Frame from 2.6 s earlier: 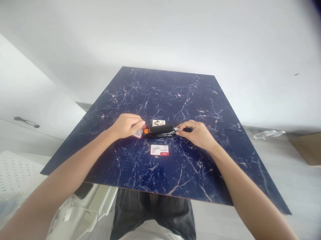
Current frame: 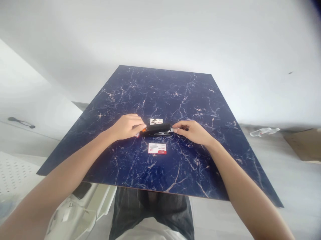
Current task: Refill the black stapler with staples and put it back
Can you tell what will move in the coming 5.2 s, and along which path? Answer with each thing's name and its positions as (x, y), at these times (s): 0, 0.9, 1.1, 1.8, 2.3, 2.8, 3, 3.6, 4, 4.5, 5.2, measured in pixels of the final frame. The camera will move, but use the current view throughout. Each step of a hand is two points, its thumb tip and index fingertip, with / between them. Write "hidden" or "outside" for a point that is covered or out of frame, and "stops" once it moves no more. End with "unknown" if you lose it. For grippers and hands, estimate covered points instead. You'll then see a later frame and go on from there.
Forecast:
black stapler with orange button: (157, 129) (158, 128) (159, 128) (159, 128) (159, 128) (158, 129) (158, 128) (162, 125) (166, 127) stops
silver strip of staples: (173, 129) (175, 125) (173, 125) (164, 137) (172, 127) (172, 129) hidden hidden hidden hidden hidden
red and white staple box: (137, 135) (137, 135) (137, 135) (137, 135) (137, 135) (137, 135) (137, 135) (137, 135) (137, 135) (138, 130) (156, 139)
left hand: (145, 126)/(142, 130) (144, 126)/(144, 129) (153, 129)/(154, 127) (163, 140)/(165, 139) (146, 121)/(149, 115) (147, 124)/(150, 117) (146, 136)/(153, 124) (158, 136)/(159, 120) (154, 148)/(156, 138) (141, 136)/(144, 130) (153, 147)/(160, 136)
right hand: (175, 129)/(172, 129) (177, 126)/(176, 124) (175, 126)/(173, 125) (167, 140)/(163, 141) (177, 129)/(172, 129) (177, 129)/(174, 131) (182, 129)/(179, 131) (167, 133)/(169, 132) (167, 130)/(175, 130) (164, 133)/(172, 133) (164, 133)/(172, 133)

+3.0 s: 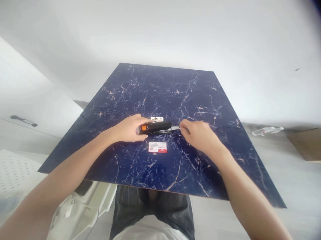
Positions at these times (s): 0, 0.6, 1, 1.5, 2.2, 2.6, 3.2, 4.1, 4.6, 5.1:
black stapler with orange button: (157, 127) (162, 123) (166, 126) (167, 128) (167, 127) (168, 127) (168, 126) (175, 123) (225, 109) (240, 110)
red and white staple box: (138, 130) (138, 130) (138, 130) (137, 128) (157, 137) (160, 139) (159, 138) (165, 132) (215, 117) (226, 120)
red and white staple box: (157, 147) (157, 147) (154, 142) (159, 145) (159, 145) (159, 145) (159, 145) (166, 139) (215, 123) (227, 126)
small white box with product picture: (157, 119) (154, 116) (153, 117) (153, 117) (153, 117) (153, 117) (158, 122) (164, 118) (214, 108) (224, 109)
left hand: (146, 134)/(153, 123) (158, 135)/(159, 118) (154, 147)/(156, 137) (141, 135)/(144, 129) (153, 146)/(160, 134) (159, 148)/(164, 133) (149, 136)/(159, 127) (162, 144)/(168, 118) (211, 127)/(218, 104) (215, 127)/(220, 103)
right hand: (182, 128)/(180, 129) (167, 131)/(169, 130) (168, 128)/(175, 128) (164, 131)/(172, 131) (164, 132)/(172, 131) (165, 131)/(174, 131) (165, 130)/(173, 131) (173, 132)/(174, 120) (220, 114)/(223, 109) (231, 110)/(243, 106)

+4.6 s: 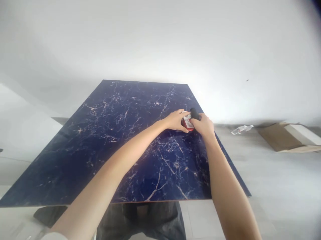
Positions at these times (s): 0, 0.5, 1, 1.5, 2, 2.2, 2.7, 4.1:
black stapler with orange button: (195, 116) (206, 116) (204, 121) (204, 121) (204, 121) (204, 121) (206, 116) hidden
red and white staple box: (189, 123) (197, 126) (197, 127) (197, 127) (197, 127) (197, 127) (200, 125) hidden
red and white staple box: (190, 129) (198, 130) (196, 131) (196, 131) (196, 131) (196, 131) (200, 130) hidden
small white box with product picture: (187, 116) (194, 116) (191, 117) (191, 117) (191, 117) (191, 117) (194, 117) hidden
left hand: (187, 133)/(190, 112) (189, 132)/(191, 112) (147, 141)/(151, 129) (146, 140)/(149, 133) (146, 139)/(149, 133) (147, 140)/(150, 130) (147, 140)/(151, 131) (128, 127)/(135, 125)
right hand: (192, 120)/(195, 116) (200, 117)/(209, 112) (141, 146)/(141, 128) (143, 145)/(141, 131) (143, 145)/(141, 131) (155, 130)/(157, 118) (204, 119)/(208, 115) unknown

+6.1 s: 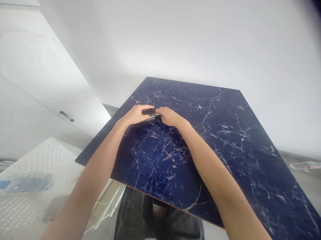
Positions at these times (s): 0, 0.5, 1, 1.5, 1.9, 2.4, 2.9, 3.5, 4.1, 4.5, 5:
red and white staple box: hidden hidden (130, 116) (133, 114) (135, 113) (156, 115) stops
left hand: (149, 116)/(155, 107) (150, 116)/(155, 107) (152, 113)/(155, 104) (139, 102)/(139, 97) (135, 119)/(138, 113) (158, 116)/(156, 112) (159, 112)/(158, 109) (183, 143)/(188, 136) (181, 141)/(187, 137) (181, 141)/(187, 136) (175, 126)/(179, 118)
right hand: (165, 115)/(156, 115) (167, 106)/(165, 105) (159, 110)/(155, 110) (160, 110)/(157, 110) (155, 115)/(153, 115) (166, 103)/(161, 107) (170, 102)/(165, 106) (184, 144)/(183, 131) stops

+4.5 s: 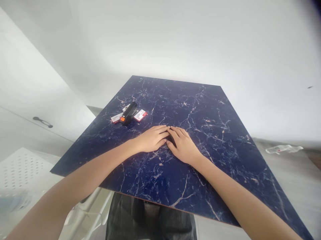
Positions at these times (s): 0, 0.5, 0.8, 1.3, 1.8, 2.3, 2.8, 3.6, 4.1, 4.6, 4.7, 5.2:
black stapler with orange button: (129, 113) (129, 113) (129, 113) (136, 114) (144, 124) (146, 127) (150, 138) (152, 137) (155, 133) (154, 136) stops
red and white staple box: (140, 115) (140, 115) (140, 115) (144, 117) (158, 134) (158, 134) (166, 144) (168, 150) (169, 155) (183, 161) stops
red and white staple box: (117, 118) (117, 118) (117, 118) (114, 118) hidden hidden hidden (160, 127) stops
small white box with product picture: (126, 108) (126, 108) (126, 108) (136, 113) (145, 117) (154, 116) (164, 127) (169, 132) (172, 125) stops
left hand: (166, 139)/(172, 133) (159, 125)/(163, 116) (118, 97)/(126, 99) (138, 110)/(140, 106) (141, 111)/(142, 110) (148, 115)/(150, 119) (156, 127)/(160, 127) (147, 145)/(160, 132) (155, 138)/(162, 128) (141, 134)/(145, 133) stops
right hand: (169, 141)/(167, 129) (169, 140)/(167, 127) (168, 140)/(167, 132) (169, 140)/(166, 132) (168, 140)/(167, 132) (169, 140)/(167, 131) (167, 142)/(165, 138) (163, 148)/(164, 149) (162, 154)/(164, 153) (171, 144)/(172, 141) (169, 142)/(168, 138) (167, 142)/(165, 139)

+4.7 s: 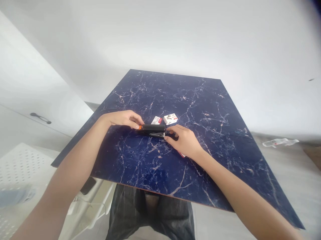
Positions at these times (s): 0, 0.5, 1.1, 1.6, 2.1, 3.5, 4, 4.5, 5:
silver strip of staples: (150, 126) (150, 126) (150, 126) (150, 126) (172, 144) (169, 126) (170, 127) (172, 126) (169, 127)
left hand: (140, 128)/(144, 128) (140, 129)/(143, 128) (140, 129)/(143, 128) (140, 129)/(143, 128) (140, 129)/(143, 128) (139, 129)/(143, 128) (169, 132)/(171, 132) (160, 117)/(160, 119) (156, 115)/(156, 121)
right hand: (167, 136)/(167, 131) (166, 135)/(164, 133) (166, 137)/(164, 132) (174, 139)/(181, 141) (180, 146)/(178, 147) (175, 130)/(170, 132) (172, 130)/(171, 129) (178, 128)/(174, 129) (174, 131)/(170, 132)

